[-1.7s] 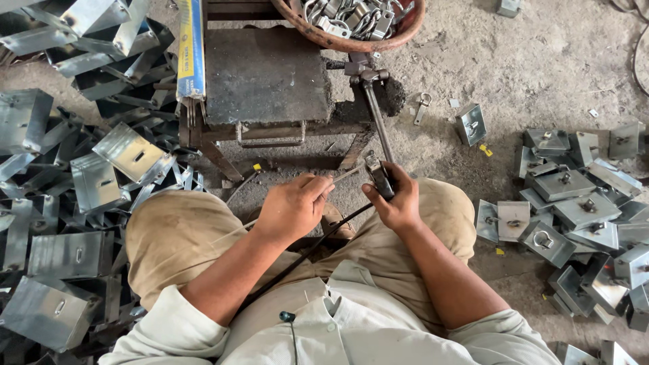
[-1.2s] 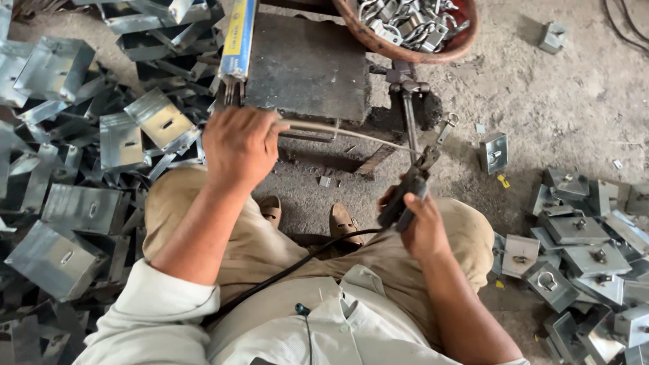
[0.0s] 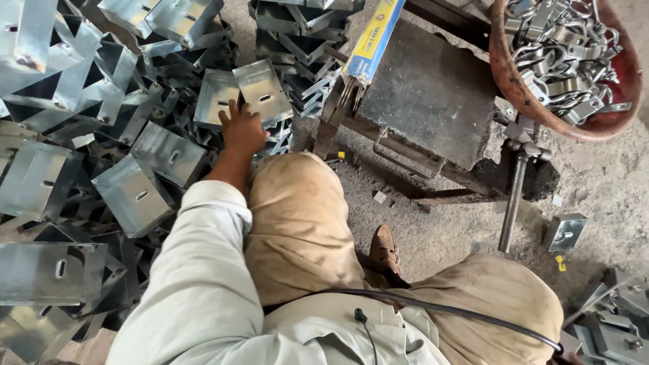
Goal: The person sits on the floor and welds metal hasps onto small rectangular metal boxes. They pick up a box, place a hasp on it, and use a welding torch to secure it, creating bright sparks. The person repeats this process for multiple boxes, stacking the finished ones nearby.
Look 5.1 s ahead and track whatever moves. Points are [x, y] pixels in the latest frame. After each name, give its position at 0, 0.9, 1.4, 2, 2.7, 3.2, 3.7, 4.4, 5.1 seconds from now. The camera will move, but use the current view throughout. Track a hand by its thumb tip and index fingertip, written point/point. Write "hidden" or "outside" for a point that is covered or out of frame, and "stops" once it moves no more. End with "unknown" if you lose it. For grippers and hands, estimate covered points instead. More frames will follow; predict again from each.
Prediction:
slotted rectangular metal box: hidden [376, 186] [378, 210] [380, 199] [425, 139] [425, 141] [432, 174] [439, 179] [414, 178]
metal hasp with ring: hidden hidden hidden hidden hidden hidden hidden [621, 103] [447, 162]
left hand: [268, 132]/[258, 117] [379, 128]/[380, 137] [398, 183]/[387, 192] [398, 167]/[384, 174] [412, 171]/[402, 169] [431, 175]/[427, 159] [611, 144]/[619, 116] [610, 117]/[596, 89] [461, 138]/[454, 143]

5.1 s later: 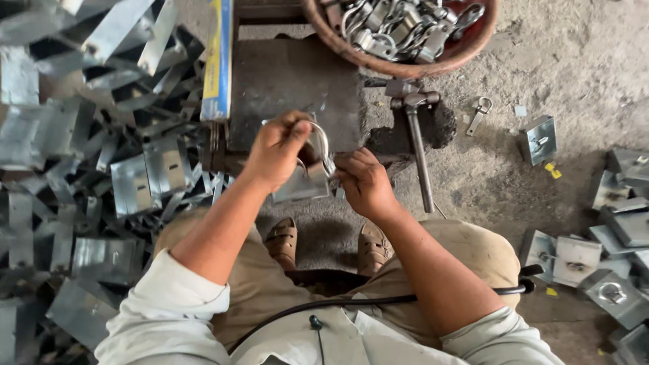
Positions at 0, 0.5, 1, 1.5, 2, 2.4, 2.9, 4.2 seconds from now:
slotted rectangular metal box: [301, 177] [289, 151] [289, 151] [289, 151] [289, 151] [289, 151] [305, 145] [286, 105]
metal hasp with ring: [315, 150] [285, 127] [288, 121] [285, 119] [288, 120] [288, 119] [301, 125] [290, 98]
ball-peen hammer: [417, 130] [417, 130] [404, 102] [437, 194] [333, 118] [302, 150] [392, 126] [375, 127]
left hand: [309, 124]/[314, 129] [284, 106]/[284, 113] [287, 99]/[285, 102] [282, 98]/[284, 100] [283, 97]/[284, 95] [285, 102]/[287, 101] [287, 109]/[285, 97] [286, 101]/[280, 88]
right hand: [338, 168]/[336, 162] [369, 139]/[374, 131] [407, 142]/[417, 124] [384, 162]/[403, 131] [328, 186]/[337, 179] [319, 191]/[324, 168] [365, 182]/[373, 162] [444, 164]/[460, 144]

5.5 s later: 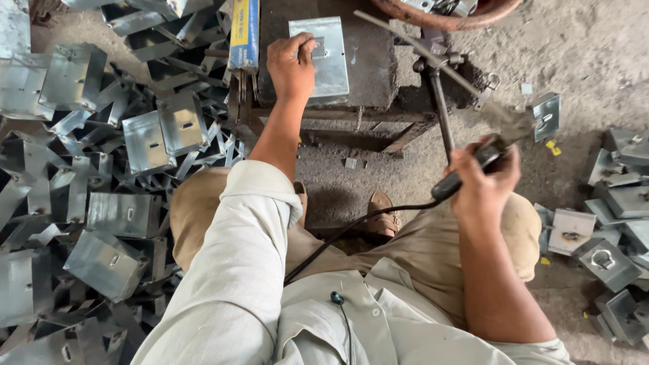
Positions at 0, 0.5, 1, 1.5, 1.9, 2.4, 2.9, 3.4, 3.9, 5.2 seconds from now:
black welding electrode holder: [479, 162] [460, 160] [453, 159] [459, 155] [449, 164] [443, 166] [455, 158] [444, 167] [439, 165] [446, 161]
thin welding rod: [421, 51] [399, 86] [394, 87] [402, 87] [396, 89] [390, 95] [390, 85] [393, 93] [387, 97] [391, 91]
right hand: [463, 149]/[491, 136] [428, 164]/[456, 151] [423, 164]/[449, 151] [431, 160]/[454, 148] [421, 169]/[449, 155] [414, 172]/[442, 157] [428, 164]/[449, 153] [413, 172]/[443, 157] [410, 171]/[436, 159] [415, 168]/[441, 154]

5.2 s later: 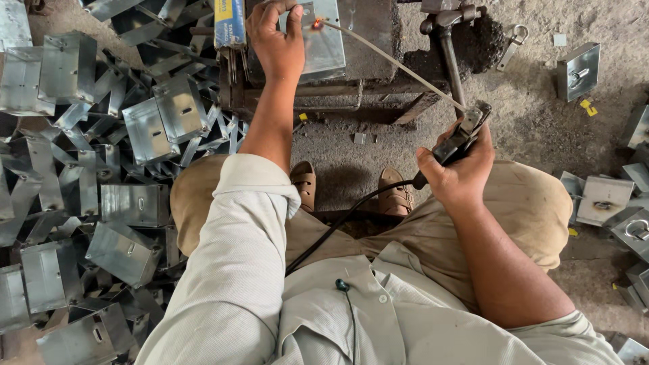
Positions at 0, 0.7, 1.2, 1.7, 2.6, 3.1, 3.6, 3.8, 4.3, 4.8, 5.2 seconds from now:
black welding electrode holder: [458, 140] [455, 141] [465, 136] [458, 138] [467, 134] [456, 135] [500, 130] [502, 128] [543, 134] [550, 129] [550, 124]
thin welding rod: [398, 63] [399, 66] [401, 51] [400, 62] [411, 50] [402, 63] [559, 61] [522, 45] [539, 31] [556, 17] [476, 43]
slotted rectangular metal box: [317, 34] [321, 36] [320, 36] [319, 33] [320, 30] [320, 31] [311, 34] [311, 34] [319, 31] [338, 35] [342, 61]
metal hasp with ring: hidden hidden hidden hidden hidden hidden hidden hidden [325, 55] [340, 68] [341, 59]
left hand: [299, 9]/[294, 9] [302, 8]/[296, 11] [300, 8]/[296, 10] [301, 8]/[296, 8] [299, 2]/[293, 2] [298, 4]/[292, 3] [277, 15]/[270, 9] [325, 66]/[272, 51] [306, 59]/[284, 61] [291, 87]/[341, 79] [302, 97]/[294, 27]
right hand: [423, 150]/[452, 132] [420, 150]/[449, 135] [427, 145]/[458, 128] [423, 148]/[452, 132] [428, 142]/[460, 124] [419, 145]/[449, 130] [525, 116]/[516, 107] [537, 112]/[513, 110] [575, 118]/[538, 113] [558, 130]/[544, 111] [516, 145]/[540, 116]

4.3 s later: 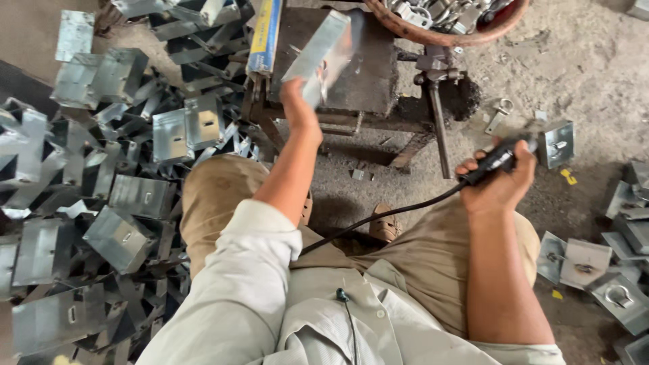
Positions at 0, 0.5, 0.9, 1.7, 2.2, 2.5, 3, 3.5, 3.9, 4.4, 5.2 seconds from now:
black welding electrode holder: [499, 158] [504, 154] [501, 147] [476, 148] [445, 160] [456, 160] [440, 163] [454, 157] [457, 155] [458, 153] [475, 137]
thin welding rod: [492, 72] [504, 61] [441, 76] [418, 83] [392, 92] [410, 91] [397, 98] [410, 93] [409, 90] [409, 86] [454, 62]
slotted rectangular metal box: [319, 59] [332, 61] [339, 86] [344, 72] [339, 71] [341, 68] [339, 67] [339, 66] [340, 64] [337, 64] [338, 59]
metal hasp with ring: [322, 77] [332, 86] [342, 81] [347, 65] [342, 65] hidden hidden hidden hidden [337, 61] [332, 54]
left hand: [305, 77]/[289, 79] [289, 96]/[333, 97] [301, 110]/[301, 54] [302, 102]/[303, 49] [300, 100]/[299, 47] [301, 99]/[299, 48] [301, 98]/[299, 45] [300, 97]/[297, 43] [301, 97]/[298, 42] [300, 97]/[296, 41] [305, 97]/[295, 25]
right hand: [523, 145]/[496, 141] [509, 154]/[500, 139] [472, 162]/[495, 141] [444, 162]/[470, 148] [416, 177]/[450, 155] [426, 171]/[445, 160] [404, 181]/[435, 161] [422, 174]/[447, 156] [423, 172]/[449, 153] [427, 170]/[451, 151] [450, 144]/[473, 125]

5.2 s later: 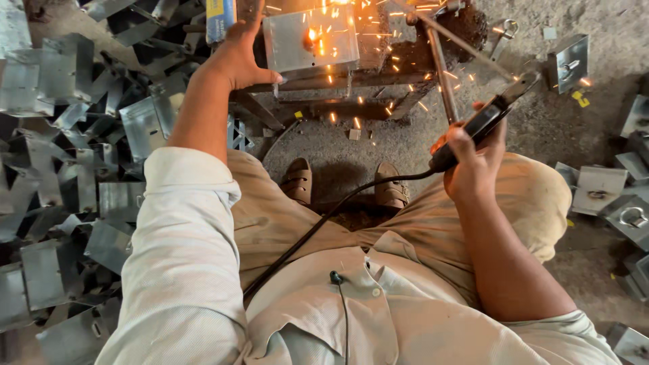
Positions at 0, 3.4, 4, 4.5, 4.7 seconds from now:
black welding electrode holder: [481, 124] [326, 171] [591, 184] [521, 235] [517, 227]
thin welding rod: [454, 39] [300, 104] [603, 104] [524, 174] hidden
slotted rectangular metal box: [311, 42] [311, 42] [311, 42] [353, 87] [382, 119]
left hand: [279, 84]/outside [206, 34]/[201, 39] [297, 91]/[263, 9] unknown
right hand: [454, 134]/[476, 109] [316, 184]/[328, 148] [627, 168]/[593, 166] [539, 233]/[532, 235] [533, 223]/[524, 241]

